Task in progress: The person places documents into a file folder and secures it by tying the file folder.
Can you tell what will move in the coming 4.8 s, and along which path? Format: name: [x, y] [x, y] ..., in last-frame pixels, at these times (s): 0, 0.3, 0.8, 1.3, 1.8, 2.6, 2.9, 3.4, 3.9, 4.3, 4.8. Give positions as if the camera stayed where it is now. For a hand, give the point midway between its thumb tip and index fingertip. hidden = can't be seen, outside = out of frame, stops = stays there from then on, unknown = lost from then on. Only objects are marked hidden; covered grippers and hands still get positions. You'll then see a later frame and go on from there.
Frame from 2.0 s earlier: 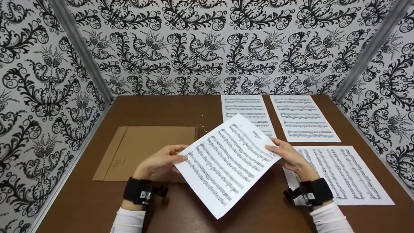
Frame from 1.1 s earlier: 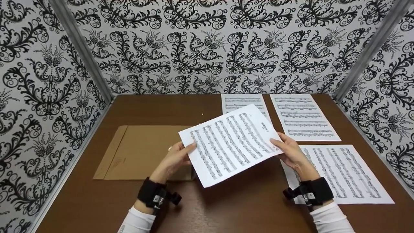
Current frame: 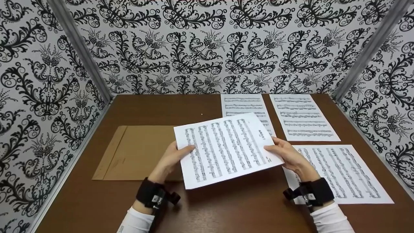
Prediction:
sheet music page with title: [226, 150] [228, 153] [230, 158] [231, 158] [230, 157] [233, 147] stops
right hand: [263, 145] [264, 145] [261, 148] [258, 150] [257, 152] [259, 143] [257, 141] [256, 137] [258, 137] [258, 136] [256, 134]

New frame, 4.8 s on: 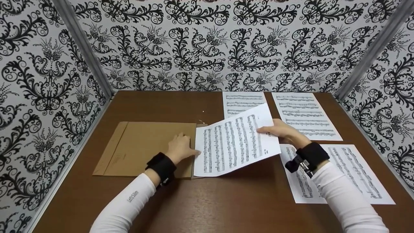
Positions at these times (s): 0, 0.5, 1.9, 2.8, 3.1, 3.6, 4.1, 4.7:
sheet music page with title: [235, 142] [234, 142] [232, 141] [227, 142] [222, 143] [215, 146] [207, 148] [201, 149]
right hand: [258, 133] [257, 132] [257, 136] [250, 138] [247, 140] [238, 141] [231, 142] [223, 144]

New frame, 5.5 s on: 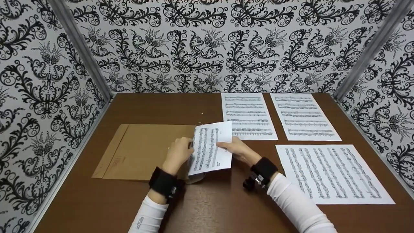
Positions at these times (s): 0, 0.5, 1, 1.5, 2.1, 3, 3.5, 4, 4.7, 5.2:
right hand: [217, 145] [211, 145] [208, 145] [205, 144] [212, 143] [209, 147] [206, 147] [204, 149] [198, 149] [202, 147]

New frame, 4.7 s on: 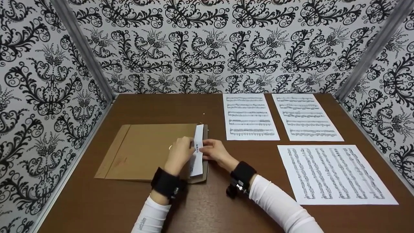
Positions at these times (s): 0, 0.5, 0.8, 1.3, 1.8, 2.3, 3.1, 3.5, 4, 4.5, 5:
right hand: [200, 149] [204, 148] [206, 147] [199, 147] [195, 148] [192, 147] [191, 145] [190, 147] [191, 148] [201, 147] [207, 148]

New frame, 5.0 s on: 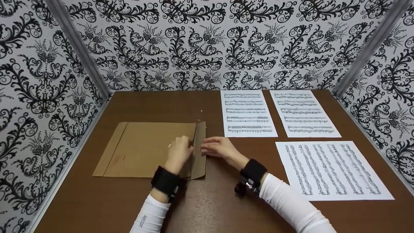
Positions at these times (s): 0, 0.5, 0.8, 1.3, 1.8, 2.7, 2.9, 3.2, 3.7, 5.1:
sheet music page: [334, 170] [334, 170] [334, 170] [334, 170] [334, 170] [333, 169] [332, 169] [328, 170] [314, 170] [277, 169]
left hand: [192, 149] [193, 151] [198, 149] [209, 147] [225, 159] [229, 178] [229, 176] [230, 175] [231, 175] [235, 176]
right hand: [205, 145] [210, 145] [220, 143] [249, 143] [289, 145] [332, 162] [331, 162] [328, 163] [316, 166] [280, 164]

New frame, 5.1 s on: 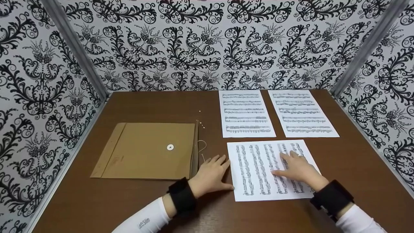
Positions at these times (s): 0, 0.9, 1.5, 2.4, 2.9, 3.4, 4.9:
sheet music page: [275, 169] [270, 170] [270, 170] [270, 170] [270, 169] [264, 167] [262, 162]
right hand: [278, 165] [280, 164] [300, 160] [305, 157] [305, 158] [295, 158] [274, 153]

